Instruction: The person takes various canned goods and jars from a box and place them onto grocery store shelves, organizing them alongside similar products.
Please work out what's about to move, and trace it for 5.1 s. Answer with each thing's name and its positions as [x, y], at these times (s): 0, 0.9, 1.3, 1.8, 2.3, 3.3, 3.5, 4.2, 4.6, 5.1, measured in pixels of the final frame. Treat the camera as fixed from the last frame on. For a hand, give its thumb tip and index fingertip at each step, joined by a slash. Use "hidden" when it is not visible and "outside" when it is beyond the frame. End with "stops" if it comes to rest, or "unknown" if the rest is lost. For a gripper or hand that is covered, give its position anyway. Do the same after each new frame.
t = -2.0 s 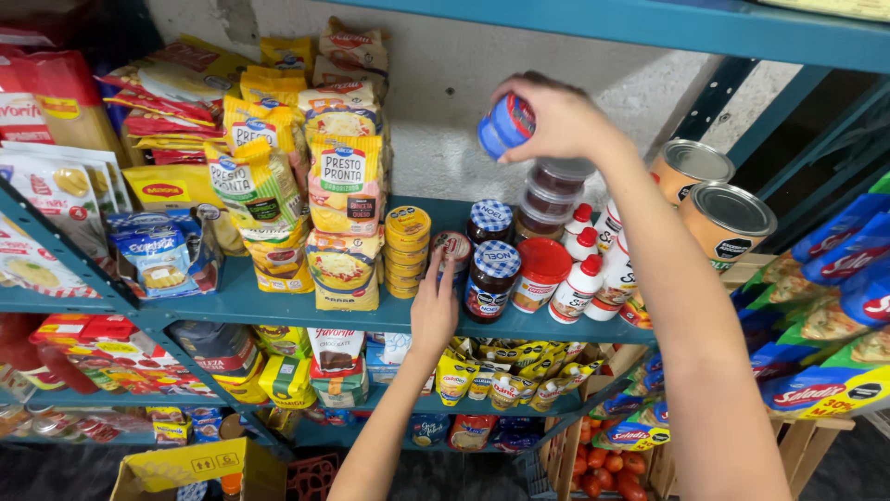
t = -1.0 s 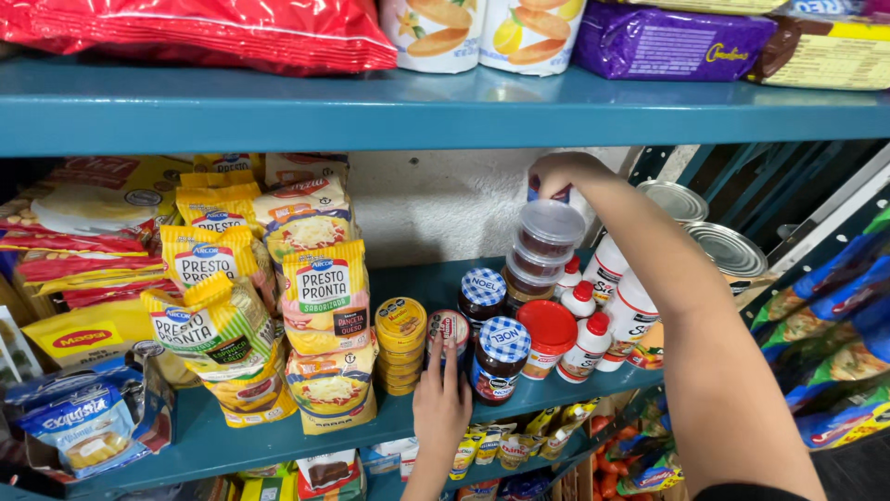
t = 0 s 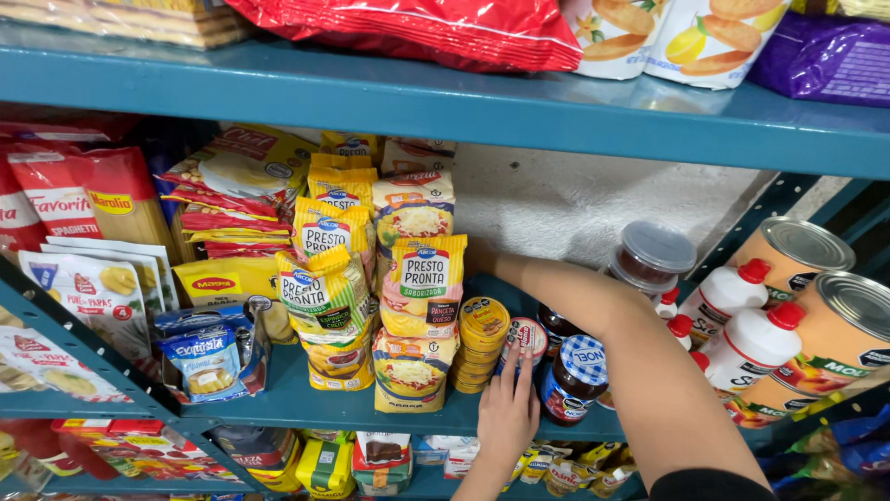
yellow cans (stack of three): [483, 326] [475, 323] [476, 325] [478, 328] [503, 245] [495, 272] [495, 276] stops
yellow cans (short stack): [476, 358] [476, 358] [476, 358] [476, 358] [476, 358] [476, 358] [476, 358] [470, 354] [500, 263] [490, 260]
left hand: [533, 396]/[530, 357] [510, 411]/[502, 383] [498, 398]/[449, 365] [494, 382]/[448, 352] [492, 388]/[469, 349] [494, 382]/[473, 351] [497, 383]/[456, 356] [497, 388]/[448, 358] [499, 389]/[450, 358] [489, 389]/[452, 350]
right hand: [443, 274]/[445, 256] [476, 386]/[458, 305] [481, 380]/[456, 310] [482, 382]/[457, 314] [490, 285]/[496, 223] [485, 300]/[479, 257] [492, 298]/[488, 258] [479, 403]/[471, 343] [504, 296]/[495, 244] [484, 295]/[478, 246]

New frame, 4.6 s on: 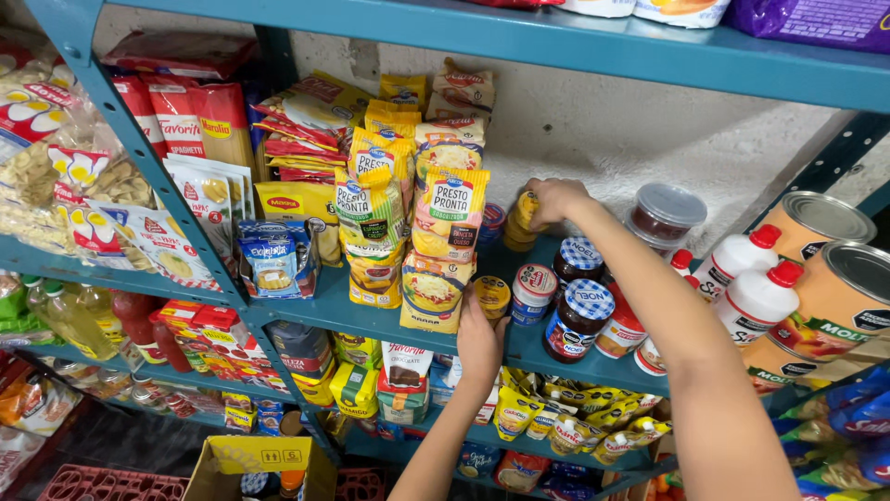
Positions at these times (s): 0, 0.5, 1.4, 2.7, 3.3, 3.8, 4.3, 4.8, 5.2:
yellow can: [488, 295] [488, 295] [488, 295] [488, 295] [488, 295] [488, 295] [496, 299] [496, 298] [493, 313]
white cans with red-printed lid: [534, 285] [534, 285] [527, 292] [494, 204] [512, 259] [527, 305] stops
blue can with red lid: [530, 306] [530, 306] [524, 306] [491, 226] [496, 215] [495, 207] stops
left hand: [511, 322]/[470, 288] [501, 321]/[471, 279] [505, 321]/[482, 292] [508, 325]/[485, 294] [505, 323]/[487, 296] [508, 324]/[484, 295] [507, 323]/[485, 296] [508, 325]/[485, 300] [506, 341]/[485, 319]
right hand: [524, 240]/[522, 197] [507, 242]/[508, 202] [542, 324]/[513, 289] [500, 235]/[496, 206] [490, 225]/[480, 184] [529, 329]/[519, 285] [535, 335]/[516, 292] [525, 337]/[510, 291] [517, 334]/[510, 291]

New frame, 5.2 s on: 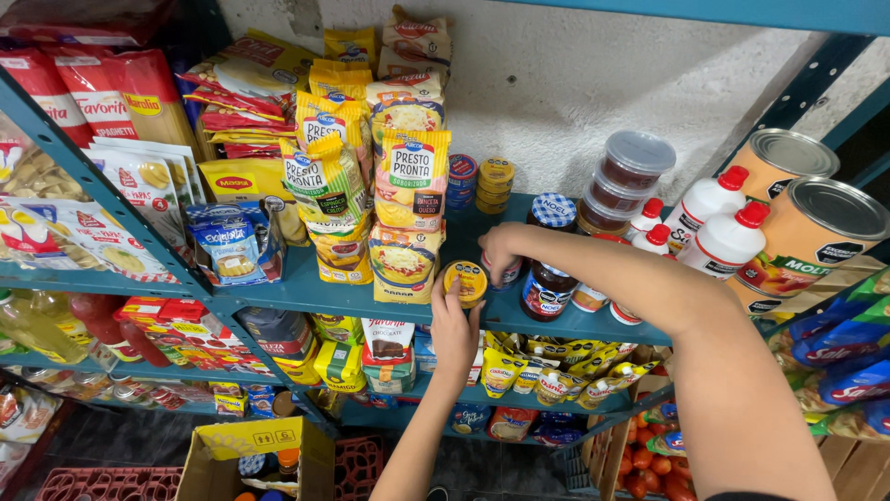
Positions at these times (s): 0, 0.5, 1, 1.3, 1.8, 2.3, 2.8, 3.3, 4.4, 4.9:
yellow can: [464, 281] [458, 301] [459, 310] [457, 312] [468, 314] [462, 296] stops
yellow can: hidden [458, 276] [458, 276] [458, 276] [458, 276] [458, 276] [472, 264] [496, 161] stops
white cans with red-printed lid: [505, 267] [479, 237] [461, 236] [457, 240] [456, 247] [456, 244] [453, 244] [453, 244] [450, 235] [453, 257]
blue can with red lid: [501, 280] [475, 252] [458, 249] hidden hidden hidden hidden hidden [460, 251] [458, 277]
left hand: [482, 307]/[459, 287] [475, 330]/[454, 307] [477, 336]/[454, 314] [475, 340]/[454, 317] [484, 342]/[465, 319] [480, 323]/[457, 299] [494, 301]/[445, 270] [474, 310]/[473, 297] [470, 306]/[444, 283] [470, 307]/[442, 284]
right hand: [493, 298]/[484, 255] [478, 274]/[469, 230] [445, 281]/[441, 235] [447, 287]/[445, 242] [433, 288]/[437, 244] [441, 266]/[446, 225] [477, 304]/[456, 248] [495, 186]/[489, 149] [442, 264]/[437, 223] [451, 293]/[458, 255]

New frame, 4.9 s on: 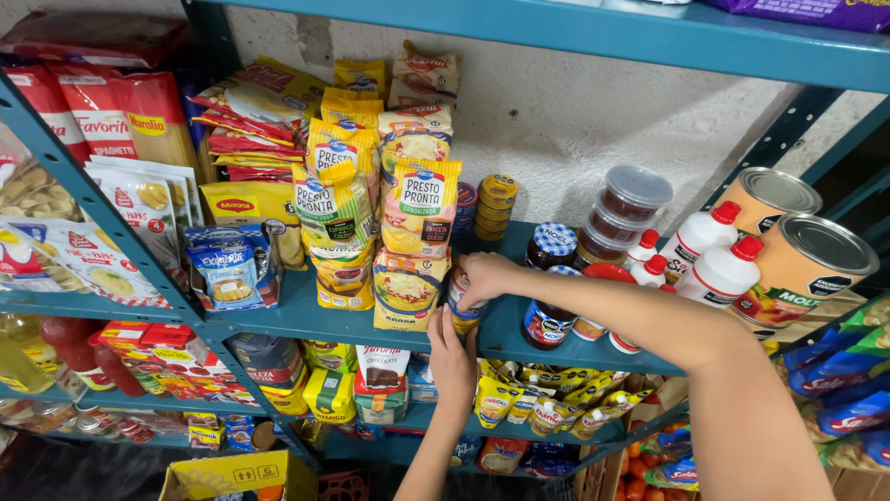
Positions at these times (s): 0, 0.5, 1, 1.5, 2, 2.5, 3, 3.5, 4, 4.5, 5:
dark jam jar with blue checkered lid: [551, 246] [551, 246] [542, 259] [500, 253] [460, 236] [470, 238] [470, 238] [464, 234] [466, 232] [466, 246] hidden
dark jam jar with blue checkered lid: [549, 315] [549, 315] [549, 315] [549, 315] [549, 315] [554, 314] [516, 252] [498, 236] [470, 209] [465, 213] hidden
left hand: [473, 336]/[446, 313] [477, 332]/[466, 311] [475, 332]/[479, 302] [472, 333]/[478, 302] [471, 332]/[479, 302] [494, 322]/[486, 290] [491, 283]/[481, 246] [491, 298]/[476, 240] [481, 290]/[483, 241] outside/[407, 482] outside
right hand: [455, 322]/[461, 283] [477, 302]/[476, 258] [521, 270]/[546, 228] [481, 261]/[497, 223] [447, 268]/[455, 224] [560, 333]/[542, 281] [503, 264]/[511, 213] [497, 265]/[519, 229] [487, 233]/[482, 228] [509, 403]/[493, 399] outside

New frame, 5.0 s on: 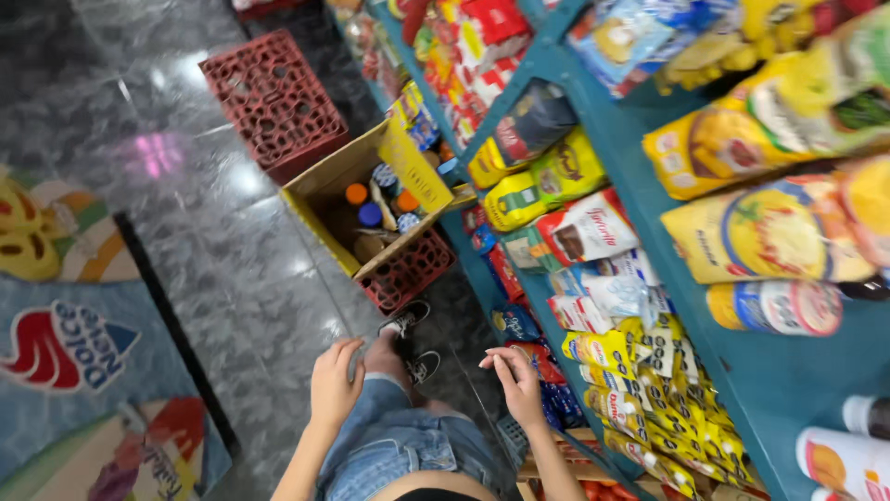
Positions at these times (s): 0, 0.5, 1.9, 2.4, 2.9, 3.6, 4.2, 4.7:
red jam jar with blue checkered lid: [385, 177] [385, 177] [389, 202] [428, 215] [467, 229] [476, 241] [509, 303] [569, 395]
amber jam jar with blue checkered lid: [407, 223] [407, 223] hidden hidden hidden hidden [369, 189] [553, 249]
left hand: [362, 369]/[364, 351] [365, 220]/[365, 214] [381, 212]/[377, 177] [415, 194]/[422, 172] [418, 216]/[423, 216] [413, 212]/[421, 212] [375, 204]/[376, 169] [555, 255]/[575, 199]
right hand: [499, 365]/[487, 363] [427, 326]/[420, 326] [428, 242]/[427, 234] [392, 235]/[412, 211] [481, 222]/[457, 203] [504, 237]/[459, 208] [531, 349]/[497, 314] [583, 436]/[563, 371]

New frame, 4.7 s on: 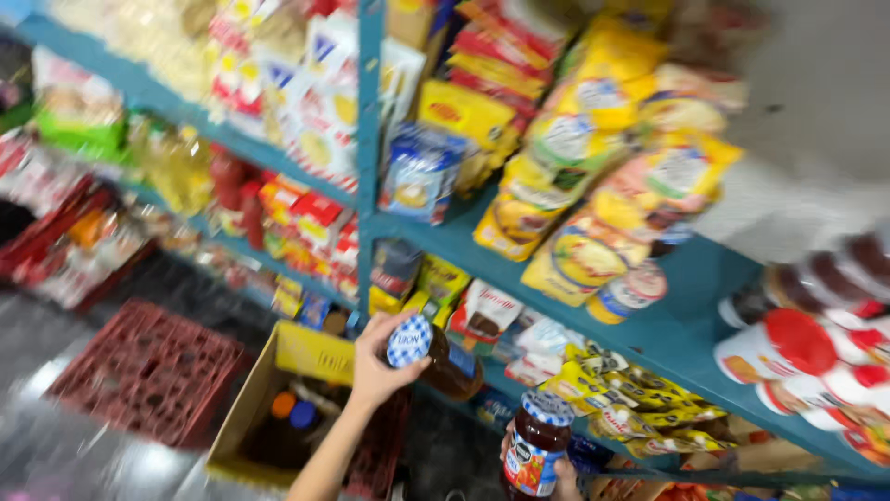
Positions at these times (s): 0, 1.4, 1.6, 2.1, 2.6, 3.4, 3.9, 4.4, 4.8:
red jam jar with blue checkered lid: [537, 445] [703, 264] [710, 279] [745, 317] [766, 355] [687, 296] [687, 283] [688, 276] [675, 276]
amber jam jar with blue checkered lid: [434, 356] hidden hidden hidden [691, 226] stops
left hand: [431, 367]/[416, 320] [812, 283]/[770, 213] [828, 295]/[786, 223] [820, 356]/[790, 278] [859, 387]/[846, 313] [729, 323]/[738, 272] [695, 314]/[727, 246] [680, 297]/[722, 235] [501, 449]/[508, 437]
right hand: [559, 472]/[515, 433] [670, 269]/[717, 247] [722, 277]/[729, 259] [709, 337]/[761, 315] [774, 413]/[729, 331] [646, 315]/[681, 281] [656, 295]/[708, 269] [644, 295]/[698, 257] [587, 422]/[598, 389]

